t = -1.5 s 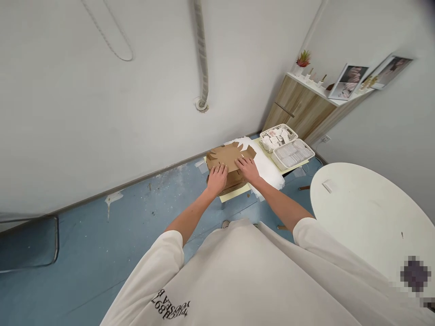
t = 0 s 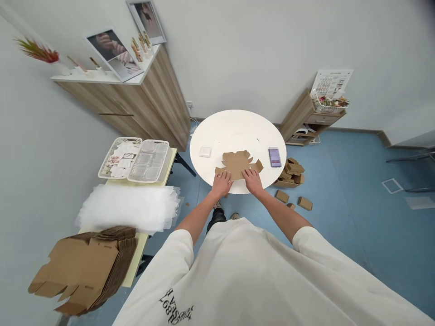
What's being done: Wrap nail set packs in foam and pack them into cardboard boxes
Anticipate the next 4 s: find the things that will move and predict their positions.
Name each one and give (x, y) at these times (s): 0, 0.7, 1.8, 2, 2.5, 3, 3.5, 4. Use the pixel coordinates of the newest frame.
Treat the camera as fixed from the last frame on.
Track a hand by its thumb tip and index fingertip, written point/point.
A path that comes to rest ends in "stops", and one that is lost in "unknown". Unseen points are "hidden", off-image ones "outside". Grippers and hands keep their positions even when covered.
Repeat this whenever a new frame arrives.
flat brown cardboard box blank: (237, 165) (234, 155) stops
left hand: (232, 181)/(231, 173) (227, 171)/(227, 165) (231, 168)/(235, 162) (232, 168)/(236, 161) (231, 169)/(235, 163) (229, 169)/(234, 162) (221, 166)/(220, 159) (225, 164)/(225, 155)
right hand: (248, 179)/(242, 171) (241, 171)/(238, 167) (246, 150)/(245, 149) (247, 151)/(245, 149) (239, 162)/(238, 156) (238, 168)/(237, 157) stops

